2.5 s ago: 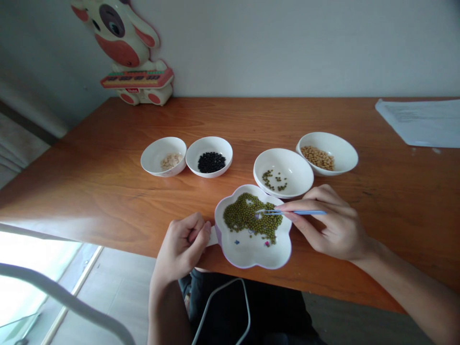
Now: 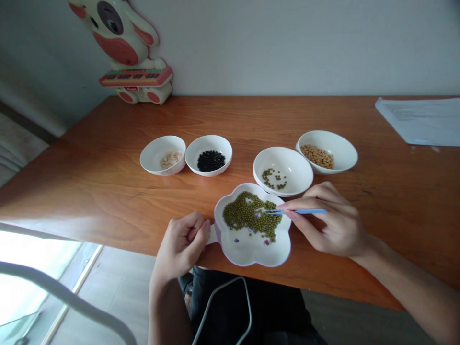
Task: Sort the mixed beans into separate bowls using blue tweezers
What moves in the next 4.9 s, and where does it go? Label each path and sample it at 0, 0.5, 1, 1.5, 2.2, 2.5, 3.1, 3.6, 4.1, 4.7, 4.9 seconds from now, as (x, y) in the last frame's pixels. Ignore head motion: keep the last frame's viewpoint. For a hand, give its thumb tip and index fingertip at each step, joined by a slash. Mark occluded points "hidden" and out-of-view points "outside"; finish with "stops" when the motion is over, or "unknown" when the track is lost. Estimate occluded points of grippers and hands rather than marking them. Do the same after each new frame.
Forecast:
blue tweezers: (295, 212) (295, 212) (294, 212) (289, 215) (331, 201) (322, 199) (293, 215) (293, 215) (342, 186) (291, 215) (289, 215)
right hand: (290, 209)/(283, 209) (289, 209)/(283, 209) (289, 209)/(283, 208) (285, 213)/(279, 210) (312, 197)/(306, 191) (309, 195)/(303, 191) (289, 213)/(280, 212) (289, 213)/(279, 213) (325, 188)/(316, 180) (283, 215)/(278, 212) (282, 214)/(276, 211)

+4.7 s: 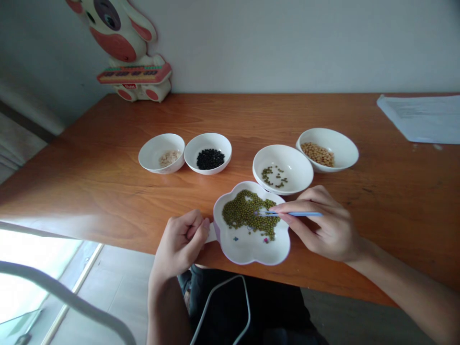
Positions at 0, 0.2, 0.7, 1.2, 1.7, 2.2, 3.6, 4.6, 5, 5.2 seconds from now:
blue tweezers: (290, 214) (289, 214) (345, 184) (293, 215) (290, 212) (291, 213) (328, 195) (284, 211) (285, 212) (326, 202)
right hand: (283, 213)/(278, 210) (281, 212)/(276, 209) (323, 186)/(316, 178) (282, 213)/(277, 211) (284, 211)/(275, 208) (284, 211)/(276, 208) (310, 193)/(303, 186) (277, 210)/(270, 206) (281, 210)/(272, 206) (307, 197)/(301, 188)

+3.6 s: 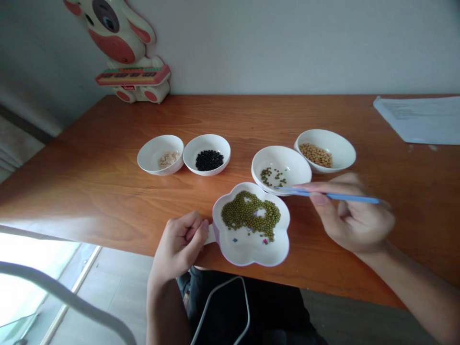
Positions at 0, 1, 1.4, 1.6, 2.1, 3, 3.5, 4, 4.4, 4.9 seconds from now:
blue tweezers: (327, 196) (284, 211) (285, 213) (325, 203) (301, 217) (292, 218) (344, 195) (292, 209) stops
left hand: (206, 221)/(188, 241) (206, 220)/(187, 242) (207, 220)/(189, 241) (212, 220)/(194, 240) (214, 187)/(203, 210) (217, 205)/(231, 201) (218, 206)/(230, 208) (218, 204)/(232, 204) (217, 205)/(230, 207) (218, 204)/(229, 209)
right hand: (309, 194)/(302, 187) (276, 211)/(269, 207) (280, 211)/(271, 207) (306, 198)/(300, 189) (294, 211)/(284, 208) (287, 216)/(273, 211) (323, 193)/(319, 182) (288, 209)/(275, 204) stops

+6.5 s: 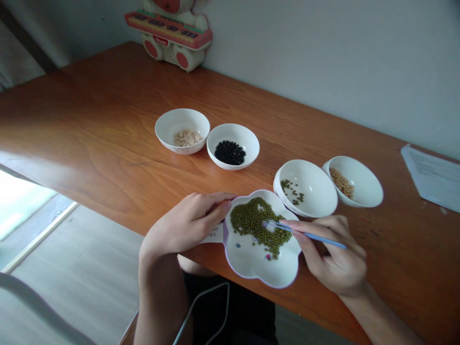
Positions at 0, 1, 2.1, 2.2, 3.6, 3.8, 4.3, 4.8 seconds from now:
blue tweezers: (305, 234) (318, 236) (303, 233) (316, 237) (313, 239) (313, 245) (311, 243) (316, 240)
flower-shaped dish with handle: (262, 239) (265, 240) (263, 239) (264, 239) (274, 254) (276, 255) (275, 255) (273, 253)
left hand: (236, 205)/(244, 207) (237, 205)/(246, 203) (236, 207)/(244, 201) (235, 208)/(244, 201) (247, 218)/(258, 210) (249, 219)/(259, 209) (246, 219)/(255, 210) (245, 220)/(253, 209)
right hand: (295, 229)/(290, 223) (305, 229)/(301, 220) (294, 228)/(291, 223) (307, 228)/(305, 222) (299, 232)/(297, 229) (300, 237)/(300, 233) (299, 236)/(297, 233) (304, 236)/(305, 234)

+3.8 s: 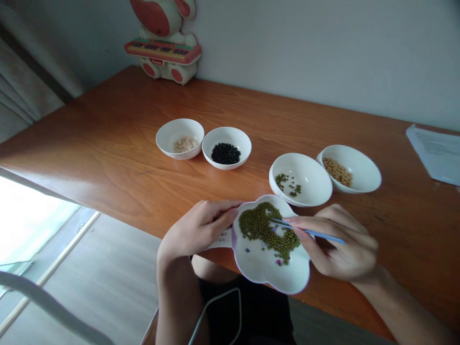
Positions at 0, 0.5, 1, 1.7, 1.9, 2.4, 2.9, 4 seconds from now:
blue tweezers: (306, 231) (304, 229) (308, 227) (310, 228) (358, 220) (307, 228) (305, 226) (302, 222)
right hand: (296, 226)/(291, 220) (295, 225)/(289, 220) (298, 224)/(296, 220) (302, 223)/(298, 221) (332, 211)/(335, 205) (298, 223)/(296, 221) (296, 221)/(294, 219) (293, 220)/(289, 218)

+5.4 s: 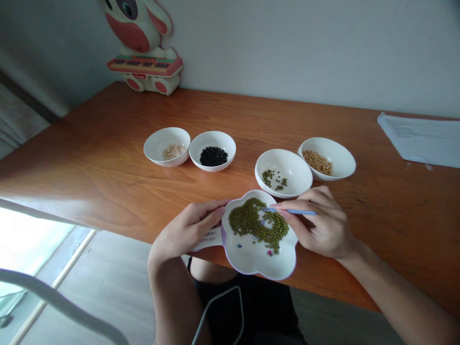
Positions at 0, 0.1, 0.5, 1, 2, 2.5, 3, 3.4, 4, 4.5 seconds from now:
blue tweezers: (287, 211) (287, 211) (289, 212) (287, 211) (287, 209) (324, 198) (286, 210) (296, 210) (293, 211) (284, 211)
right hand: (283, 209)/(277, 207) (284, 209)/(278, 207) (283, 210)/(280, 207) (280, 210)/(276, 208) (281, 207)/(275, 205) (309, 196)/(304, 190) (279, 209)/(273, 206) (290, 206)/(282, 203) (285, 208)/(280, 205) (277, 209)/(271, 208)

